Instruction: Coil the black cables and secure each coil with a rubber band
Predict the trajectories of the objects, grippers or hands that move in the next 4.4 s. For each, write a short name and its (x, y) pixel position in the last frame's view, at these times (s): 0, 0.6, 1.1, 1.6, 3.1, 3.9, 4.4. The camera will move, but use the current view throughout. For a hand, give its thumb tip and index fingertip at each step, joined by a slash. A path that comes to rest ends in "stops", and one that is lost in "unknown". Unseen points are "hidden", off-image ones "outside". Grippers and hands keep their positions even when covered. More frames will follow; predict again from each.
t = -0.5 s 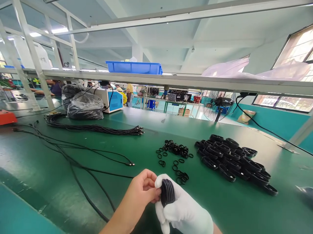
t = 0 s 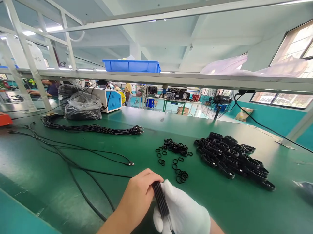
black cable: (160, 198) (156, 192) (155, 190) (156, 192) (157, 188) (157, 182) (212, 154)
left hand: (150, 185)/(165, 186) (150, 179)/(157, 175) (157, 184)/(153, 189) (155, 187)/(153, 194) (154, 191)/(154, 197) (143, 167)/(143, 165) (143, 174)/(142, 171)
right hand: (163, 183)/(146, 197) (163, 175)/(146, 191) (152, 197)/(150, 186) (151, 201)/(151, 187) (154, 205)/(148, 186) (155, 192)/(151, 181) (210, 154)/(213, 149)

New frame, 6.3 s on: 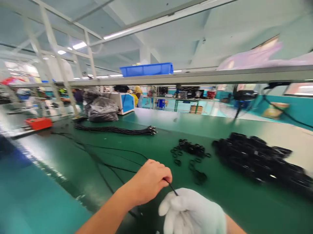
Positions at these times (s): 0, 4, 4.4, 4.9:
black cable: (169, 184) (228, 193) (219, 199) (210, 194)
right hand: (174, 198)/(163, 210) (201, 184)/(189, 186) (206, 200)/(181, 185) (193, 187)/(178, 182)

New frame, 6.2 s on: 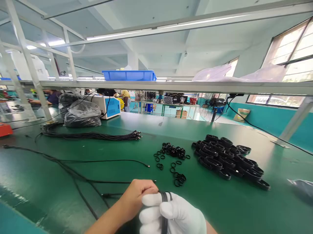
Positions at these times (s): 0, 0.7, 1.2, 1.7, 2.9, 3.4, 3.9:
black cable: (165, 209) (162, 212) (164, 214) (168, 203) (172, 222) (162, 222) (159, 208)
left hand: (154, 191)/(156, 201) (157, 214)/(151, 204) (155, 195)/(156, 201) (163, 194)/(161, 195) (163, 215)/(176, 210) (156, 206)/(169, 207) (152, 199)/(164, 204)
right hand: (166, 211)/(150, 202) (156, 206)/(146, 208) (157, 209)/(146, 218) (167, 210)/(156, 226) unknown

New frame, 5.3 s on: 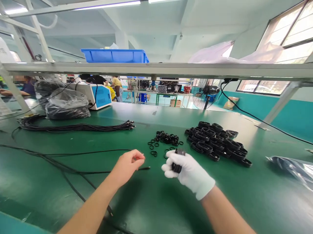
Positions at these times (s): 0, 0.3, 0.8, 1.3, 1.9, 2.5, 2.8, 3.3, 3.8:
black cable: (178, 161) (189, 154) (176, 159) (160, 167) (158, 178) (158, 179) (158, 180) (163, 180) (156, 184)
black rubber band: hidden (169, 167) (158, 161) (153, 172) (151, 178) (149, 179) (154, 186) (157, 182) hidden
left hand: (146, 162)/(147, 163) (166, 169)/(168, 169) (157, 161)/(155, 166) (153, 168)/(151, 178) (148, 188)/(153, 173) (144, 176)/(147, 183) (150, 197)/(156, 205) (157, 180)/(154, 177) (151, 176)/(158, 166)
right hand: (169, 159)/(169, 159) (183, 146)/(181, 147) (165, 158)/(167, 154) (155, 175)/(161, 169) (148, 192)/(147, 166) (151, 195)/(146, 179) (159, 200)/(153, 178) (162, 199)/(154, 177) (160, 182)/(142, 186)

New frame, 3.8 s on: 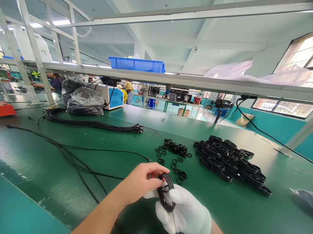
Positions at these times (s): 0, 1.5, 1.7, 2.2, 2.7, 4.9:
black cable: (166, 192) (159, 184) (158, 187) (162, 182) (163, 189) (261, 183)
left hand: (162, 183)/(169, 173) (154, 179)/(157, 179) (150, 183)/(160, 178) (151, 176)/(155, 176) (151, 175)/(156, 172) (152, 179)/(154, 180)
right hand: (171, 191)/(151, 191) (153, 199)/(152, 183) (151, 206)/(150, 186) (156, 198)/(152, 180) (167, 192)/(150, 184) (263, 168)/(262, 167)

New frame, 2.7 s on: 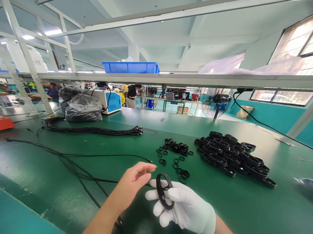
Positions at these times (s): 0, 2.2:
black cable: (165, 191) (265, 176)
left hand: (153, 178)/(158, 174) (155, 181)/(156, 182)
right hand: (169, 194)/(152, 187) (265, 161)/(264, 159)

